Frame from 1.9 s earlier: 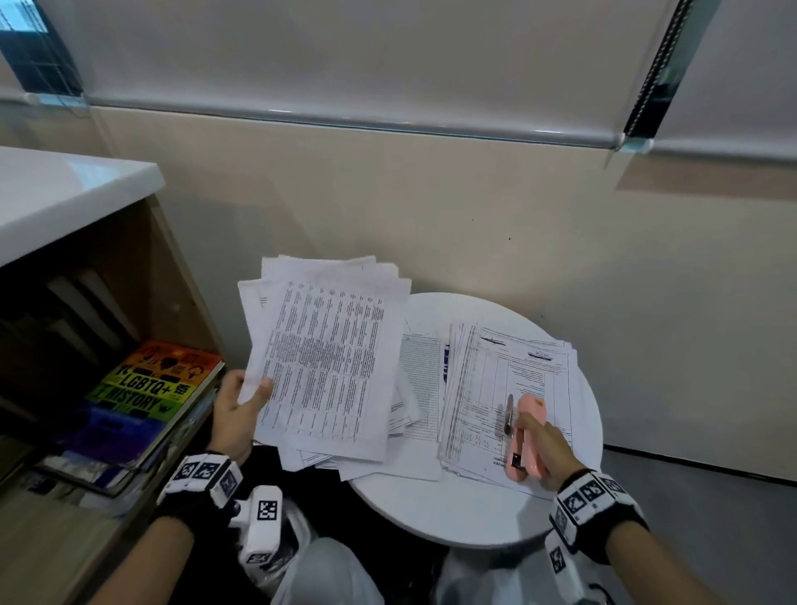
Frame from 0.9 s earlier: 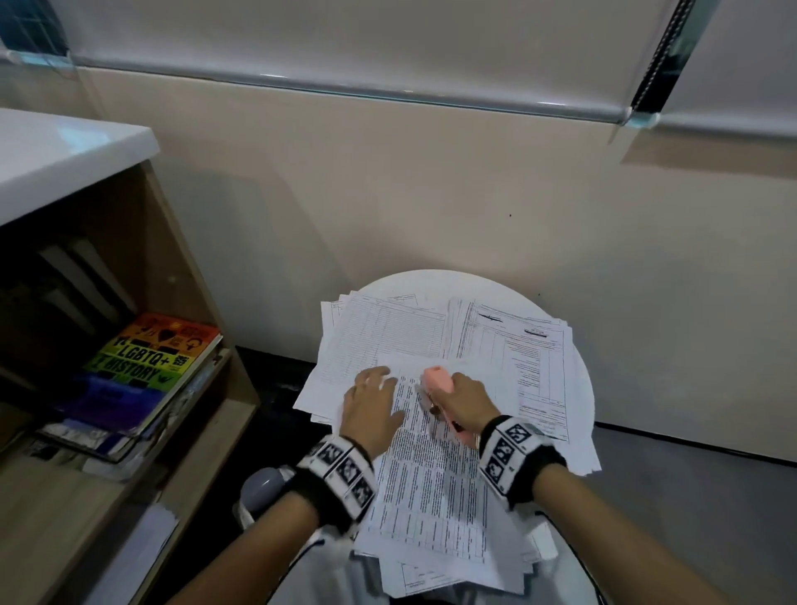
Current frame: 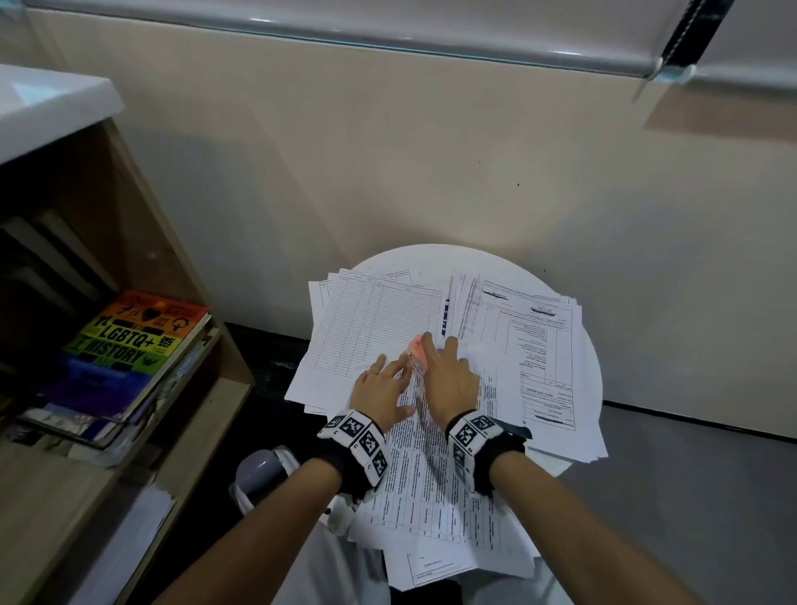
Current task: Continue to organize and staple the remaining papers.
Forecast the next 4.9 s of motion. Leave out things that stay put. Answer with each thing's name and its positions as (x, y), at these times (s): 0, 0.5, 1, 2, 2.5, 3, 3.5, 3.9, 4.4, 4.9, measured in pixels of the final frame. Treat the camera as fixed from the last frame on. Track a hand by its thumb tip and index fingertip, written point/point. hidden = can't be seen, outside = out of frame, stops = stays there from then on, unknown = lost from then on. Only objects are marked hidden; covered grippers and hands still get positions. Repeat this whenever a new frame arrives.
pink stapler: (418, 353) (469, 357) (505, 380) (494, 361) (504, 350) (411, 370) (451, 402) (451, 402) (521, 415) (516, 408)
stack of text-printed sheets: (436, 468) (443, 464) (457, 461) (457, 456) (461, 454) (434, 456) (434, 456) (434, 456) (440, 449) (455, 446)
left hand: (414, 406)/(411, 361) (424, 399)/(409, 356) (475, 424)/(477, 377) (475, 426)/(480, 380) (482, 404)/(483, 381) (389, 370)/(390, 367) (245, 466)/(253, 471) (253, 466)/(253, 467) (379, 407)/(363, 386) (411, 441)/(405, 419)
right hand: (434, 368)/(431, 337) (457, 355)/(477, 349) (497, 388)/(516, 372) (483, 360)/(504, 350) (496, 355)/(513, 344) (401, 384)/(415, 357) (438, 394)/(451, 377) (440, 395)/(449, 377) (487, 435)/(513, 427) (481, 431)/(519, 409)

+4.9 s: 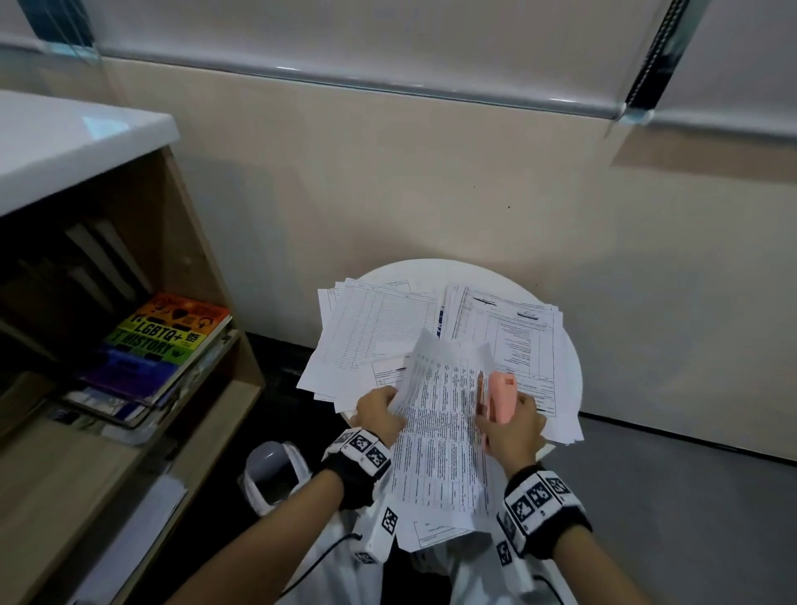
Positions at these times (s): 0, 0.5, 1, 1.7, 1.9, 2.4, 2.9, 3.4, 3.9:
pink stapler: (501, 399) (506, 375) (503, 380) (498, 382) (498, 383) (519, 372) (527, 331) (530, 324) (615, 204)
stack of text-printed sheets: (446, 434) (452, 427) (460, 446) (453, 445) (452, 449) (450, 415) (460, 325) (462, 333) (458, 364)
left hand: (405, 425)/(401, 406) (396, 428)/(389, 424) (387, 396)/(370, 383) (394, 378)/(399, 365) (408, 378)/(399, 369) (422, 343)/(419, 342) (415, 286)/(387, 255) (420, 279)/(416, 271) (399, 280)/(403, 278)
right hand: (469, 419)/(504, 401) (492, 396)/(514, 382) (490, 398)/(507, 383) (482, 406)/(505, 389) (482, 409)/(502, 391) (493, 388)/(500, 376) (479, 347)/(521, 298) (489, 347)/(506, 317) (550, 192)/(573, 192)

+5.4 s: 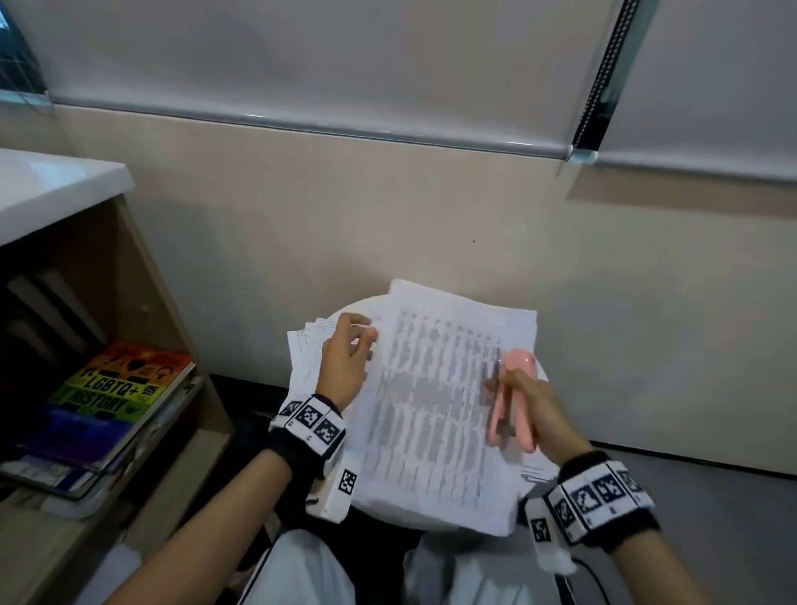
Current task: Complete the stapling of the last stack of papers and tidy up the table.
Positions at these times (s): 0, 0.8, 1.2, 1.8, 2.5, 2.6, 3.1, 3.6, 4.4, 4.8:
pink stapler: (514, 393) (493, 403) (497, 416) (483, 359) (368, 403) (367, 403) (361, 393) (361, 387) (438, 402) (436, 393)
stack of text-printed sheets: (442, 402) (482, 394) stops
stack of ruled table sheets: (308, 362) (354, 382) (304, 367) (392, 485) (389, 499) (387, 503) (381, 499) (389, 499) (406, 488) (406, 489)
left hand: (373, 328)/(371, 326) (313, 397)/(296, 382) (263, 389)/(263, 379) (356, 491)/(340, 458) (361, 450)/(346, 407) (361, 450)/(348, 407) (358, 455)/(349, 411) (361, 452)/(351, 410) (413, 446)/(403, 403) (413, 452)/(413, 407)
right hand: (500, 376)/(489, 387) (478, 393)/(480, 402) (486, 404)/(486, 418) (462, 355)/(478, 359) (358, 406)/(374, 400) (359, 406)/(373, 401) (361, 404)/(374, 389) (358, 393)/(374, 388) (433, 410)/(444, 399) (431, 402)/(443, 388)

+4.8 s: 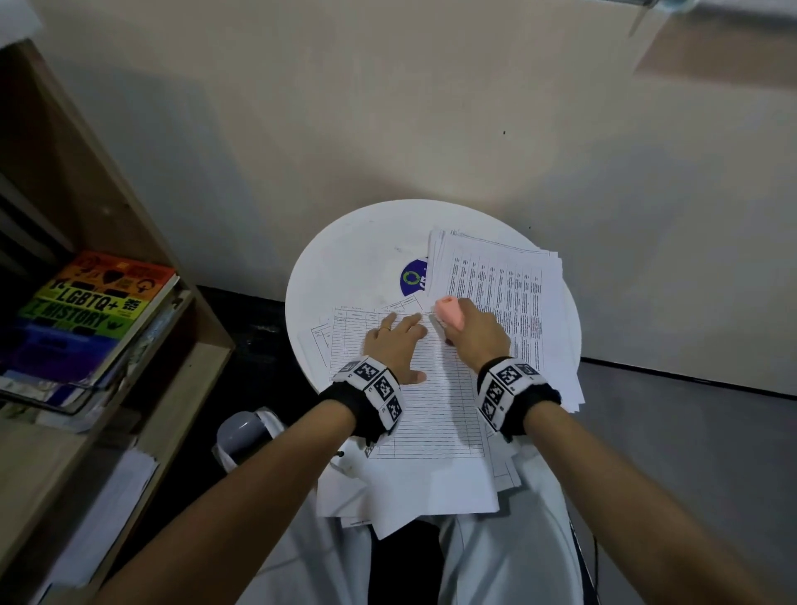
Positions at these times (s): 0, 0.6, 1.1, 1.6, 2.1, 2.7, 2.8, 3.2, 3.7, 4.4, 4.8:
pink stapler: (450, 313) (444, 313) (437, 300) (440, 285) (421, 303) (413, 346) (420, 351) (420, 350) (483, 352) (480, 344) (479, 335)
left hand: (423, 375)/(424, 328) (424, 376)/(424, 328) (423, 376)/(425, 330) (423, 374)/(426, 333) (402, 309)/(403, 308) (233, 422)/(233, 434) (225, 435)/(227, 437) (230, 424)/(236, 427) (365, 389)/(312, 358) (338, 352)/(327, 360) (348, 307)/(353, 306)
right hand: (444, 323)/(458, 308) (439, 324)/(453, 311) (432, 305)/(451, 297) (437, 293)/(450, 283) (416, 315)/(426, 282) (400, 343)/(410, 330) (404, 341)/(414, 331) (408, 345)/(415, 329) (453, 375)/(472, 369) (459, 371)/(482, 352) (462, 364)/(482, 343)

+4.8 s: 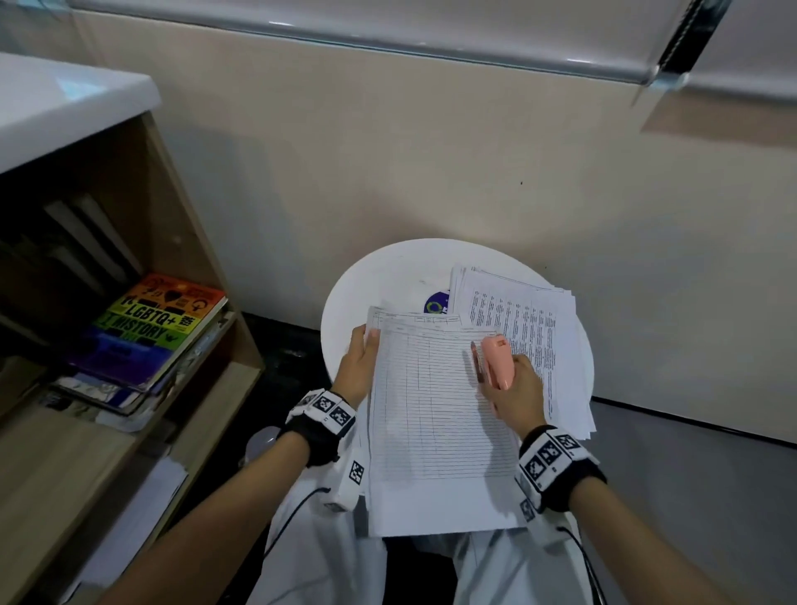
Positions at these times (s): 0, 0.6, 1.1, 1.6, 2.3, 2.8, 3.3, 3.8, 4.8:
pink stapler: (496, 362) (496, 359) (531, 283) (511, 314) (590, 205) (426, 199) (428, 203) (509, 192) (560, 358)
stack of ruled table sheets: (442, 424) (437, 420) (445, 290) (436, 312) (437, 335) (461, 394) (462, 390) (444, 381) (504, 352)
left hand: (379, 329)/(382, 329) (386, 348)/(389, 341) (395, 250)/(356, 225) (373, 284)/(376, 266) (379, 268)/(385, 255) (393, 315)/(408, 300) (393, 309)/(408, 296) (387, 308)/(399, 295) (476, 345)/(437, 317)
right hand: (479, 388)/(498, 370) (477, 383)/(501, 352) (478, 296)/(514, 261) (475, 335)/(490, 302) (524, 207)/(549, 199) (412, 178)/(408, 196) (413, 186)/(408, 210) (493, 158)/(508, 162) (547, 337)/(563, 357)

